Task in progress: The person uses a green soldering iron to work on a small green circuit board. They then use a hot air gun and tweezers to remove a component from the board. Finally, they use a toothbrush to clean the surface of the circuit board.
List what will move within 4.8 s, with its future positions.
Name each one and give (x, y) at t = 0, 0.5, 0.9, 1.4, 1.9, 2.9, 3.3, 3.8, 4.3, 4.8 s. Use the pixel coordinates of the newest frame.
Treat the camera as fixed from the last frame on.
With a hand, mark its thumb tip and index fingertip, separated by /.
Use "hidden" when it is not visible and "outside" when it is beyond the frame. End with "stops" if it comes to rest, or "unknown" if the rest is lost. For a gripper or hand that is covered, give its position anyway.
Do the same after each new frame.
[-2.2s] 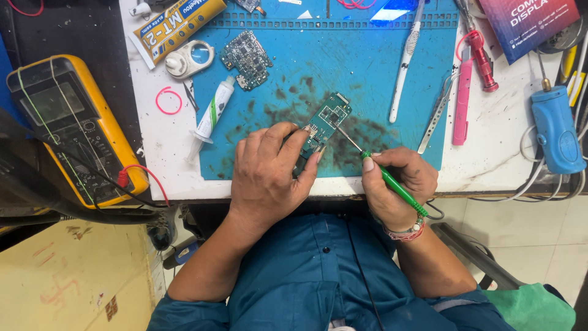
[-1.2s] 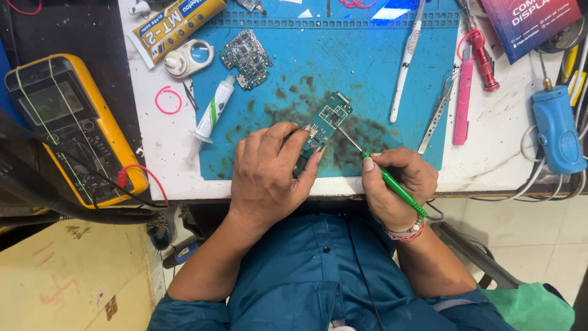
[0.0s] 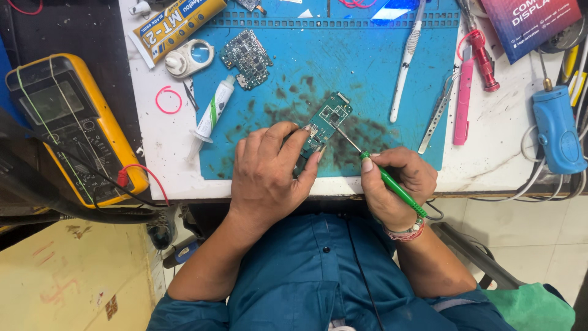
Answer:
green soldering iron: (384, 176) (385, 175) (386, 176) (388, 177) (397, 175) (392, 172) (394, 176) (448, 199) (443, 196) (441, 196)
right hand: (369, 159)/(378, 160) (370, 159)/(378, 158) (371, 159)/(378, 158) (373, 160)/(381, 158) (385, 163)/(395, 157) (377, 162)/(386, 158) (380, 164)/(389, 160) (443, 185)/(452, 184) (436, 179)/(444, 179) (431, 178)/(439, 178)

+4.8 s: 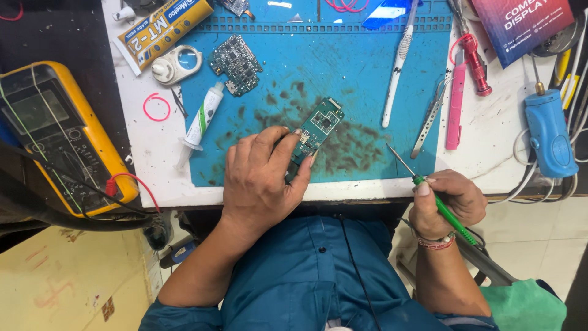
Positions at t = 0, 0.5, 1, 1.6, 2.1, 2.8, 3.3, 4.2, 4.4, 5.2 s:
green soldering iron: (436, 200) (392, 177) (388, 176) (388, 176) (388, 176) (389, 176) (388, 176) (427, 193) (444, 202) (439, 199)
right hand: (427, 181)/(435, 181) (377, 165)/(386, 159) (374, 165)/(383, 161) (373, 164)/(382, 160) (373, 163)/(382, 160) (374, 164)/(383, 160) (373, 163)/(382, 159) (421, 176)/(430, 175) (438, 184)/(445, 184) (428, 179)/(438, 182)

